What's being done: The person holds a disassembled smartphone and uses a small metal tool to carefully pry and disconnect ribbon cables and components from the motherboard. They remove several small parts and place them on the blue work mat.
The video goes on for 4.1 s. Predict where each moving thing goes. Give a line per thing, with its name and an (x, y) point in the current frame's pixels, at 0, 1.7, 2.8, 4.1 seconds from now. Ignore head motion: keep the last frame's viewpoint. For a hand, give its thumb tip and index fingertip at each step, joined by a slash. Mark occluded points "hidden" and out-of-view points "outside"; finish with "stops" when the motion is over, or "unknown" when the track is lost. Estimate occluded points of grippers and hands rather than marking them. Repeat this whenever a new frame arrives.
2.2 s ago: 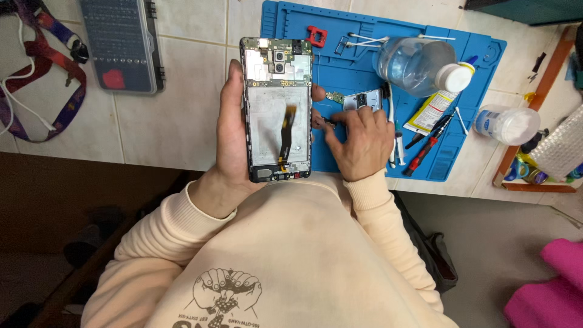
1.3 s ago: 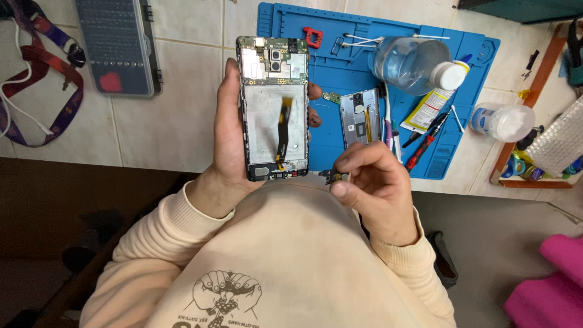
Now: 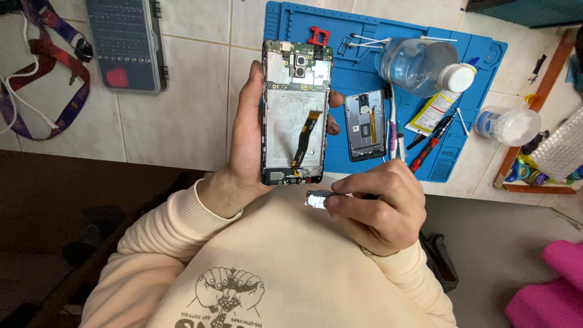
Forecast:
disassembled smartphone chassis: (296, 113) (299, 113) (307, 112) (308, 106)
small black and silver metal bracket: (322, 200) (400, 194) (353, 177) (377, 177)
left hand: (255, 66)/(327, 78) (259, 67)/(326, 72) (267, 59)/(339, 76) (266, 44)/(345, 67)
right hand: (329, 197)/(334, 203) (395, 202)/(360, 212) (348, 187)/(343, 160) (376, 185)/(386, 175)

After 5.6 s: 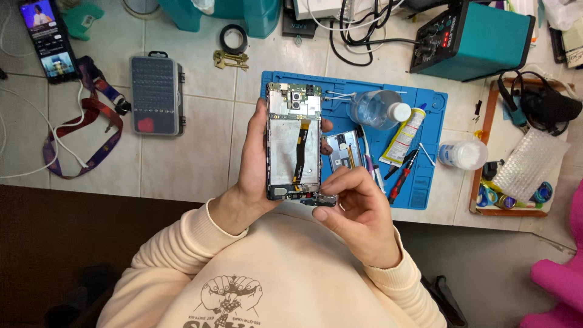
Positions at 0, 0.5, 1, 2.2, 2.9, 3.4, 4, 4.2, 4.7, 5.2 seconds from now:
disassembled smartphone chassis: (293, 142) (297, 144) (301, 147) (302, 147) (302, 148) (304, 148) (303, 147) (303, 147) (302, 146) (299, 145)
left hand: (262, 101)/(320, 116) (263, 103)/(324, 121) (270, 106)/(327, 122) (270, 108)/(329, 122) (267, 111)/(329, 123) (269, 110)/(330, 123) (271, 109)/(329, 122) (270, 109)/(328, 121) (270, 110)/(326, 121) (266, 107)/(324, 118)
right hand: (318, 212)/(332, 194) (315, 209)/(325, 192) (308, 212)/(318, 192) (329, 206)/(338, 203) (320, 215)/(340, 195) (320, 209)/(332, 196) (317, 207)/(326, 193) (316, 206)/(324, 193) (316, 206)/(325, 194) (327, 218)/(336, 208)

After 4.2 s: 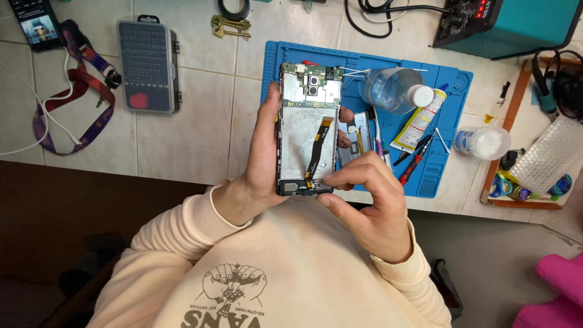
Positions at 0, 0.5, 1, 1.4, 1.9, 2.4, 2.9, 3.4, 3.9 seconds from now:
disassembled smartphone chassis: (310, 129) (308, 129) (305, 127) (304, 127) (294, 121) (278, 117) (279, 119) (294, 124) (299, 126)
small black and silver metal bracket: (316, 190) (315, 189) (326, 199) (315, 204) (350, 175) hidden hidden hidden hidden
small green circuit board: hidden hidden hidden hidden hidden (326, 117) (320, 118) (337, 155) (306, 178)
left hand: (273, 86)/(339, 100) (273, 86)/(336, 101) (269, 83)/(335, 97) (267, 84)/(335, 99) (256, 80)/(323, 89) (237, 78)/(305, 77) (238, 79)/(304, 79) (255, 81)/(323, 91) (261, 84)/(327, 96)
right hand: (321, 195)/(331, 181) (321, 195)/(332, 182) (332, 209)/(343, 199) (325, 210)/(310, 192) (349, 183)/(360, 178) (316, 158)/(319, 156) (325, 122)/(332, 119) (338, 164)/(349, 153) (319, 196)/(323, 178)

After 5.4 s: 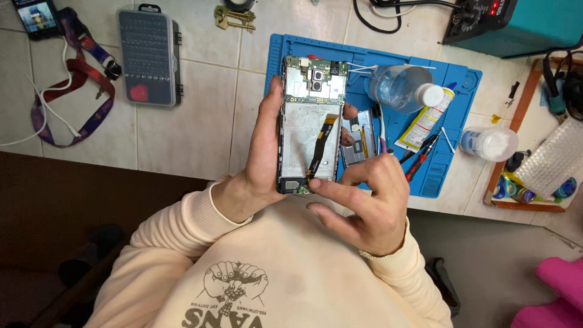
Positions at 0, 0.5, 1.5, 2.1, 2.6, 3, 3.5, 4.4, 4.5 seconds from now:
disassembled smartphone chassis: (312, 126) (314, 128) (319, 131) (313, 125) (297, 120) (299, 126) (302, 123) (309, 126) (308, 125)
small green circuit board: (308, 190) (311, 189) (302, 192) (313, 181) (304, 180) (295, 203) (290, 196) (312, 194) (305, 190)
left hand: (275, 80)/(342, 94) (278, 82)/(344, 99) (289, 84)/(354, 107) (280, 80)/(347, 105) (261, 77)/(323, 87) (263, 79)/(331, 93) (266, 76)/(333, 91) (275, 78)/(340, 97) (274, 77)/(339, 96)
right hand: (311, 205)/(316, 181) (315, 200)/(323, 180) (316, 187)/(319, 189) (335, 202)/(342, 178) (321, 168)/(326, 162) (329, 161)/(329, 155) (324, 160)/(325, 137) (330, 186)/(345, 178) (326, 184)/(338, 177)

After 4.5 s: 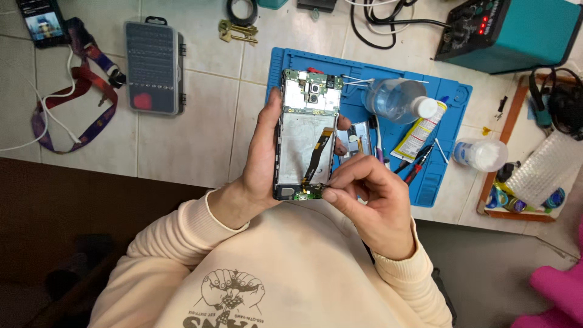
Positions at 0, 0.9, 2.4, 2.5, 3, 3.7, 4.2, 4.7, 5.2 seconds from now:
disassembled smartphone chassis: (307, 136) (313, 135) (314, 137) (315, 136) (311, 134) (312, 136) (310, 137) (307, 134) (282, 125)
small black and silver metal bracket: (322, 188) (318, 188) (314, 197) (314, 196) (315, 192) (314, 189) (311, 189) (310, 187) (292, 176)
left hand: (276, 90)/(337, 109) (281, 90)/(340, 105) (281, 94)/(345, 113) (281, 93)/(345, 113) (275, 94)/(338, 108) (282, 98)/(346, 118) (284, 97)/(340, 113) (277, 95)/(335, 110) (250, 88)/(305, 88)
right hand: (324, 192)/(336, 186) (323, 196)/(328, 174) (317, 204)/(326, 188) (316, 202)/(325, 187) (312, 194)/(327, 183) (312, 193)/(321, 148) (312, 192)/(315, 165) (322, 192)/(313, 158) (358, 162)/(369, 159)

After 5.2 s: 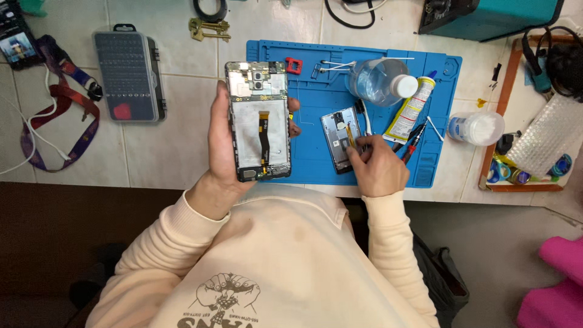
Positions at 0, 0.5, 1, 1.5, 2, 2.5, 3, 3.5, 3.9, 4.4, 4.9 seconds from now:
disassembled smartphone chassis: (259, 120) (235, 117) (212, 115) (214, 113) (239, 112) (253, 113) (276, 117) stops
small black and silver metal bracket: (275, 171) (259, 167) (241, 163) (240, 161) (261, 160) (273, 162) hidden hidden hidden hidden hidden
light blue phone bottom cover: hidden hidden (271, 142) (284, 146) (316, 142) (324, 161) (282, 173) stops
left hand: (221, 86)/(278, 79) (192, 85)/(255, 75) (165, 86)/(226, 75) (166, 83)/(229, 74) (196, 78)/(254, 68) (213, 79)/(270, 70) (237, 79)/(295, 80) stops
right hand: (350, 149)/(361, 144) (338, 141)/(350, 150) (267, 153)/(279, 131) (274, 146)/(283, 143) (322, 153)/(333, 148) (329, 175)/(340, 161) (294, 174)/(297, 160) (291, 178)/(295, 164) (290, 178)/(294, 165) (292, 179)/(296, 170) (296, 175)/(298, 169)

